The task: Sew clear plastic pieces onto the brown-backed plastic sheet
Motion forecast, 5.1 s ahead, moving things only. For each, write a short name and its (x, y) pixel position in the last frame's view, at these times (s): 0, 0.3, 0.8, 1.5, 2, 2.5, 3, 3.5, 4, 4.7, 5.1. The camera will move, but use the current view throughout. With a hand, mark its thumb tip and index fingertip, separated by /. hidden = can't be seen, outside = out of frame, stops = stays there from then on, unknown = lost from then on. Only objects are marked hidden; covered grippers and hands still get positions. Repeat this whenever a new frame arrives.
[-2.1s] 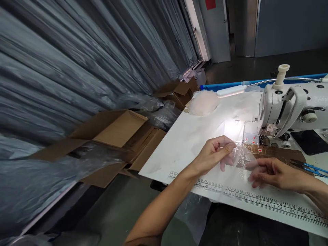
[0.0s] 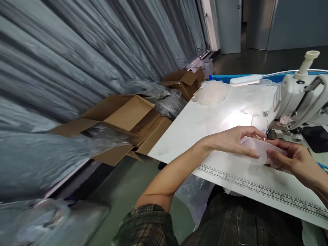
translucent plastic piece: (260, 150) (268, 151) (270, 148) (263, 160) (255, 155) (263, 154) (264, 153) (265, 151) (262, 153) (253, 138) (260, 146)
left hand: (259, 156)/(267, 143) (262, 149)/(263, 143) (283, 154)/(263, 153) (237, 158)/(242, 148) (217, 130)/(221, 126) (259, 151)/(261, 137) (261, 144)/(264, 143) (263, 145)/(263, 146) (262, 149)/(264, 150) (259, 125)/(258, 121) (256, 150)/(253, 151)
right hand: (267, 149)/(258, 143) (288, 152)/(283, 150) (273, 151)/(273, 136) (306, 167)/(292, 168) (274, 157)/(274, 160) (272, 158)/(273, 154) (287, 145)/(284, 145) (287, 147)/(280, 144) (267, 152)/(265, 155) (265, 145)/(265, 145) (269, 146)/(263, 141)

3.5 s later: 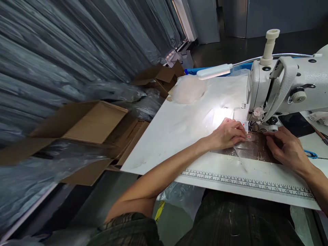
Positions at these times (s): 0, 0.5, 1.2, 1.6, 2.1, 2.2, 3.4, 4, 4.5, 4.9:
translucent plastic piece: (248, 145) (245, 148) (236, 133) (243, 140) (243, 137) (243, 137) (243, 145) (243, 140) (245, 142) (243, 144)
left hand: (246, 139)/(246, 140) (245, 144)/(247, 144) (240, 118)/(240, 114) (238, 146)/(236, 146) (240, 134)/(236, 139) (240, 134)/(235, 141) (241, 148)/(243, 147) (239, 145)/(241, 147) (241, 145)/(243, 145) (243, 142)/(246, 141)
right hand: (268, 137)/(262, 136) (248, 146)/(248, 149) (247, 138)/(248, 138) (252, 138)/(247, 134) (257, 140)/(248, 138) (256, 142)/(247, 141) (253, 152)/(243, 151) (253, 140)/(245, 133) (256, 143)/(246, 139) (255, 153)/(242, 149)

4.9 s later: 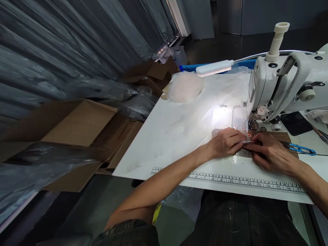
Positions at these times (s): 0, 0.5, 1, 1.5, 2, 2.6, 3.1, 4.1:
translucent plastic piece: (244, 143) (245, 141) (246, 141) (246, 141) (245, 142) (243, 141) (243, 140) (243, 134)
left hand: (245, 142)/(246, 140) (245, 150)/(244, 149) (245, 147)/(245, 146) (245, 147)/(242, 147) (244, 148)/(241, 147) (244, 154)/(241, 138) (243, 151)/(240, 138) (243, 138)/(247, 126)
right hand: (256, 152)/(242, 149) (259, 145)/(246, 143) (258, 143)/(246, 139) (258, 142)/(247, 137) (259, 149)/(248, 142) (256, 150)/(246, 144) (257, 149)/(246, 144) (256, 143)/(247, 137)

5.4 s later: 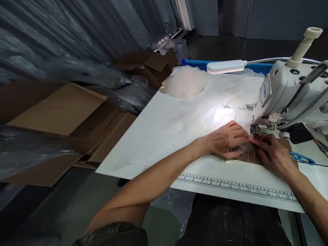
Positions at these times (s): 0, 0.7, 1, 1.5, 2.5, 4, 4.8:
translucent plastic piece: (247, 140) (248, 141) (248, 142) (248, 140) (248, 141) (246, 137) (247, 133)
left hand: (244, 152)/(249, 143) (246, 146)/(245, 148) (245, 146)/(243, 148) (246, 138)/(245, 142) (245, 145)/(243, 147) (244, 148)/(245, 144) (245, 145)/(247, 136)

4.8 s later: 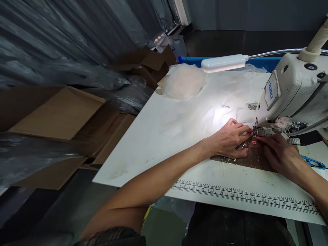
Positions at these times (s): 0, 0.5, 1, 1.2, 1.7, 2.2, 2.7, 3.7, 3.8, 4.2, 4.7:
translucent plastic piece: (250, 135) (249, 134) (249, 133) (250, 133) (248, 130) (243, 123) (245, 127) (243, 133) (242, 134) (241, 133) (243, 136)
blue thread snips: (312, 163) (312, 163) (312, 163) (312, 163) (312, 163) (312, 163) (312, 163) (312, 163) (310, 162) (303, 160) (276, 151)
left hand: (248, 149)/(250, 138) (248, 148)/(251, 135) (248, 147)/(253, 132) (247, 146)/(252, 130) (249, 141)/(245, 129) (240, 115)/(239, 114) (239, 119)/(240, 121) (247, 135)/(248, 125) (248, 137)/(249, 127) (247, 133)/(248, 122) (250, 138)/(251, 124)
right hand: (265, 145)/(256, 138) (270, 136)/(270, 147) (272, 138)/(271, 143) (273, 139)/(273, 143) (271, 138)/(273, 143) (270, 139)/(273, 146) (272, 139)/(270, 142) (280, 143)/(273, 146) (291, 146)/(280, 144) (307, 167)/(296, 157) (268, 148)/(268, 148)

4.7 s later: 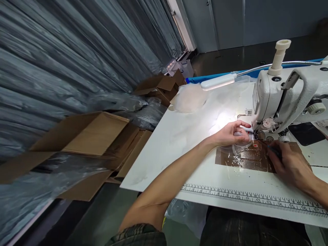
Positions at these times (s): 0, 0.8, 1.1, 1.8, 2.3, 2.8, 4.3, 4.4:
translucent plastic piece: (243, 139) (243, 139) (242, 139) (242, 139) (242, 139) (235, 137) (238, 110) (238, 107)
blue thread snips: (275, 152) (254, 139) (252, 138) (251, 138) (249, 137) hidden hidden hidden
left hand: (250, 141)/(250, 128) (249, 140)/(248, 121) (249, 140)/(248, 120) (250, 141)/(247, 121) (249, 141)/(248, 120) (242, 140)/(242, 116) (236, 115)/(242, 110) (237, 113)/(244, 106)
right hand: (266, 149)/(269, 149) (253, 139)/(255, 145) (251, 136)/(257, 147) (249, 137)/(255, 145) (246, 136)/(253, 144) (263, 140)/(265, 150) (268, 145)/(271, 156) (268, 145)/(271, 155)

